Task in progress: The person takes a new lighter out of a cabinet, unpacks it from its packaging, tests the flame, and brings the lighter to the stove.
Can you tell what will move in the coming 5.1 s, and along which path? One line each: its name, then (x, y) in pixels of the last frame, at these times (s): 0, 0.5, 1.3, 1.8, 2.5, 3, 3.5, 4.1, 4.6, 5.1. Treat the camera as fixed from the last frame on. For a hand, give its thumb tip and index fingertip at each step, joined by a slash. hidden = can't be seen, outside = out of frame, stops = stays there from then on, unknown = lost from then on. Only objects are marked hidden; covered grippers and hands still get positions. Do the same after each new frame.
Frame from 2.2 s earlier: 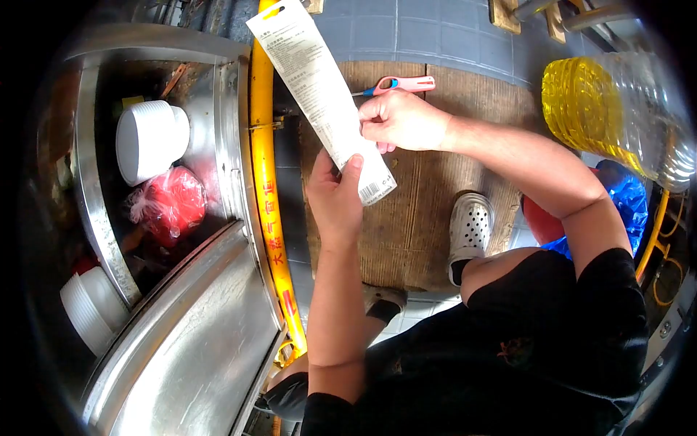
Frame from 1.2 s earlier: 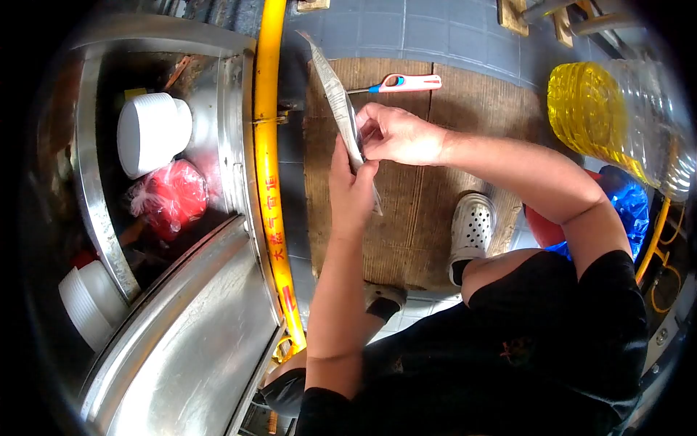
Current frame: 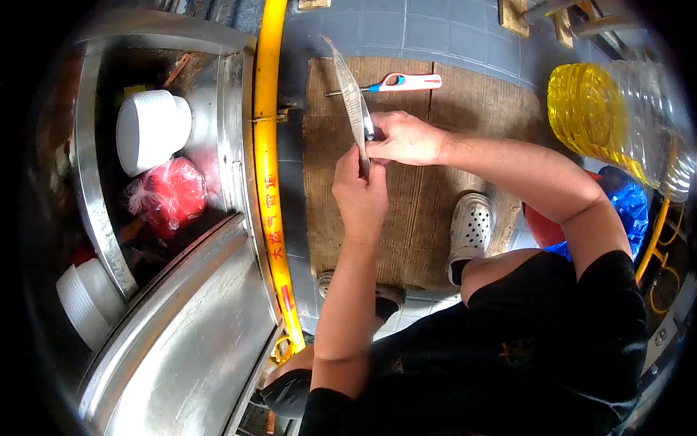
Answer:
white card and clear plastic lighter packaging: (358, 123) (364, 133) (344, 132) (356, 132) (353, 166) (355, 173) (356, 174) (349, 176) (348, 175) (352, 169)
black and blue long-neck lighter: (369, 132) (376, 156) (349, 122) (367, 123) (411, 7) outside outside hidden hidden hidden
left hand: (373, 162)/(364, 145) (370, 169)/(364, 150) (344, 167)/(348, 153) (374, 176)/(350, 151) (371, 199)/(340, 186) (370, 207)/(342, 193) (370, 210)/(343, 196) (362, 208)/(331, 193) (357, 209)/(335, 197) (356, 201)/(337, 193)
right hand: (367, 144)/(376, 145) (371, 142)/(376, 155) (380, 150)/(361, 146) (367, 146)/(366, 120) (437, 16)/outside outside outside unknown

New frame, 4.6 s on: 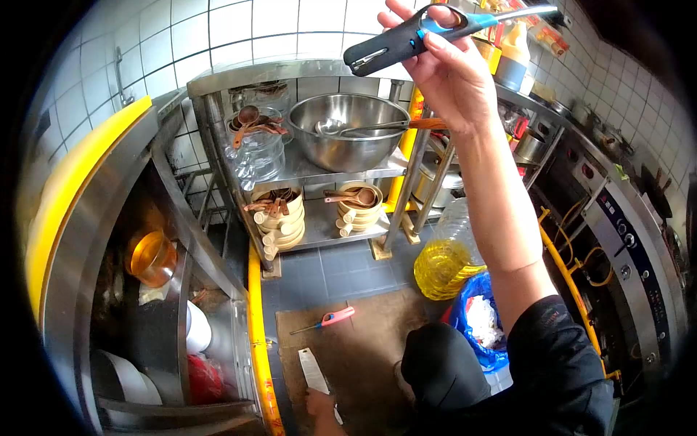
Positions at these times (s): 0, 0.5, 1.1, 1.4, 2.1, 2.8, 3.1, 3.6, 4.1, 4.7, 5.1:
white card and clear plastic lighter packaging: (317, 383) (319, 377) (432, 241) (443, 258) (465, 294) stops
black and blue long-neck lighter: (419, 35) (407, 172) (389, 284) (381, 274) (351, 306) (323, 366) (319, 354) (307, 347) (309, 350) (310, 350) (308, 364)
left hand: (331, 398)/(313, 395) (329, 391)/(315, 390) (437, 271)/(432, 267) (414, 289)/(416, 290) (339, 320)/(342, 320) (321, 366)/(324, 368) (317, 358)/(325, 353) (312, 353)/(312, 356) (314, 357)/(313, 359) (314, 357)/(313, 359) (315, 368)/(302, 369)
right hand: (428, 41)/(429, 4) (412, 116)/(392, 108) (396, 305)/(379, 300) (388, 272)/(375, 284) (354, 309)/(354, 313) (339, 322)/(332, 315) (344, 319)/(341, 318) (348, 319)/(346, 323) (348, 325)/(348, 328) (348, 325)/(349, 329) (348, 322)/(346, 324)

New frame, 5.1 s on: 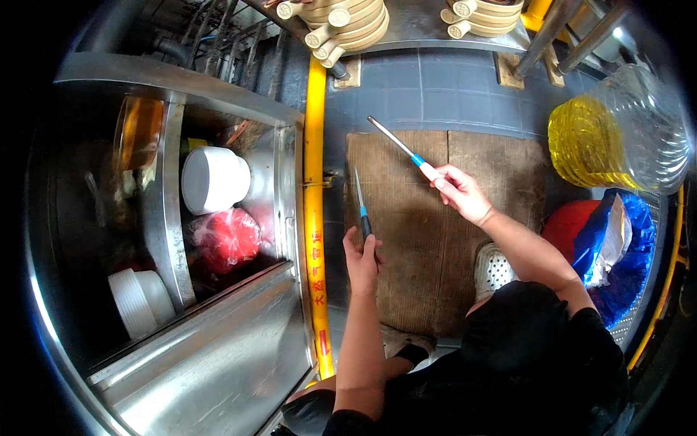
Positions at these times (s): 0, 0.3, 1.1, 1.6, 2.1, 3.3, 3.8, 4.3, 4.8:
left hand: (371, 236)/(357, 229) (376, 239)/(364, 232) (373, 237)/(366, 234) (368, 233)/(363, 231) (372, 236)/(368, 234) (372, 235)/(363, 228) (371, 234)/(362, 226) (375, 235)/(371, 231) (375, 235)/(371, 233)
right hand: (436, 180)/(431, 182) (438, 178)/(434, 181) (438, 179)/(435, 184) (439, 187)/(441, 188) (440, 187)/(443, 190) (442, 179)/(438, 180) (440, 178)/(436, 181) (438, 185)/(439, 188) (438, 187)/(439, 189)

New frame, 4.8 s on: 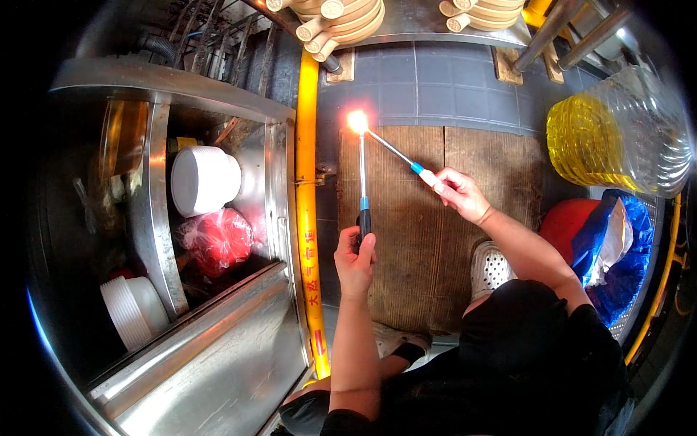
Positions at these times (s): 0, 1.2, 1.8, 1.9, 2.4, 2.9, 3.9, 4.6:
black and blue long-neck lighter: (364, 219) (361, 219) (391, 175) (392, 174) (394, 175) (406, 176) (393, 187) (380, 232)
pink and blue long-neck lighter: (430, 179) (429, 162) (433, 156) (433, 156) (433, 156) (433, 156) (433, 156) (430, 143)
left hand: (370, 236)/(366, 234) (374, 232)/(346, 216) (416, 202)/(371, 178) (413, 201)/(370, 177) (412, 200)/(373, 176) (431, 210)/(392, 174) (419, 218)/(381, 187) (394, 251)/(370, 234)
right hand: (435, 186)/(436, 188) (436, 172)/(439, 161) (411, 200)/(393, 182) (410, 200)/(393, 180) (408, 199)/(393, 182) (420, 187)/(402, 184) (417, 176)/(406, 167) (439, 151)/(427, 144)

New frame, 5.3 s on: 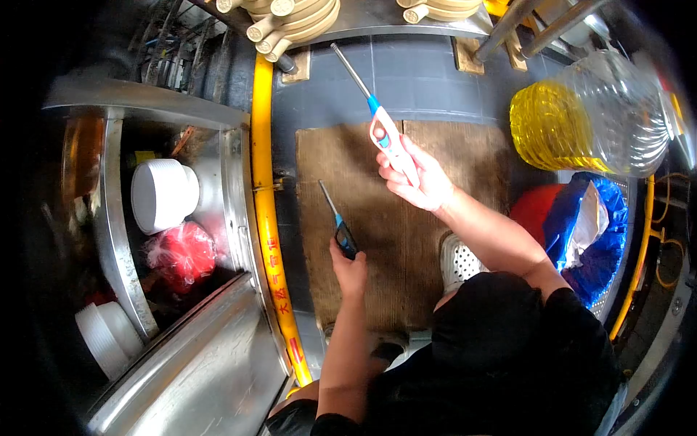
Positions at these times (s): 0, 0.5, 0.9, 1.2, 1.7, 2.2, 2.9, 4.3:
pink and blue long-neck lighter: (387, 135) (416, 115) (446, 94) (555, 19) hidden hidden hidden (194, 22)
left hand: (361, 251)/(334, 236) (359, 255)/(331, 238) (358, 259)/(332, 242) (354, 262)/(327, 245) (349, 257)/(324, 248) (347, 258)/(324, 249) (348, 259)/(323, 250) (286, 188)/(247, 140)
right hand: (406, 136)/(383, 144) (438, 110)/(408, 128) (447, 108)/(443, 74) (560, 38)/outside unknown

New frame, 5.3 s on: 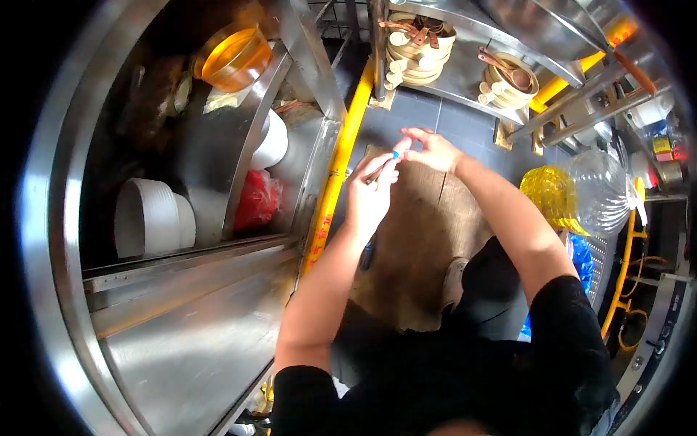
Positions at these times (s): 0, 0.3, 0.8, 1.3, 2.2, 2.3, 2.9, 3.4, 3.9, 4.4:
pink and blue long-neck lighter: (400, 150) (391, 174) (372, 188) stops
left hand: (391, 163)/(393, 156) (394, 169)/(390, 162) (375, 189)/(373, 177) stops
right hand: (408, 152)/(404, 129) (383, 159)/(378, 141) (369, 174)/(361, 158) (369, 181)/(361, 163) stops

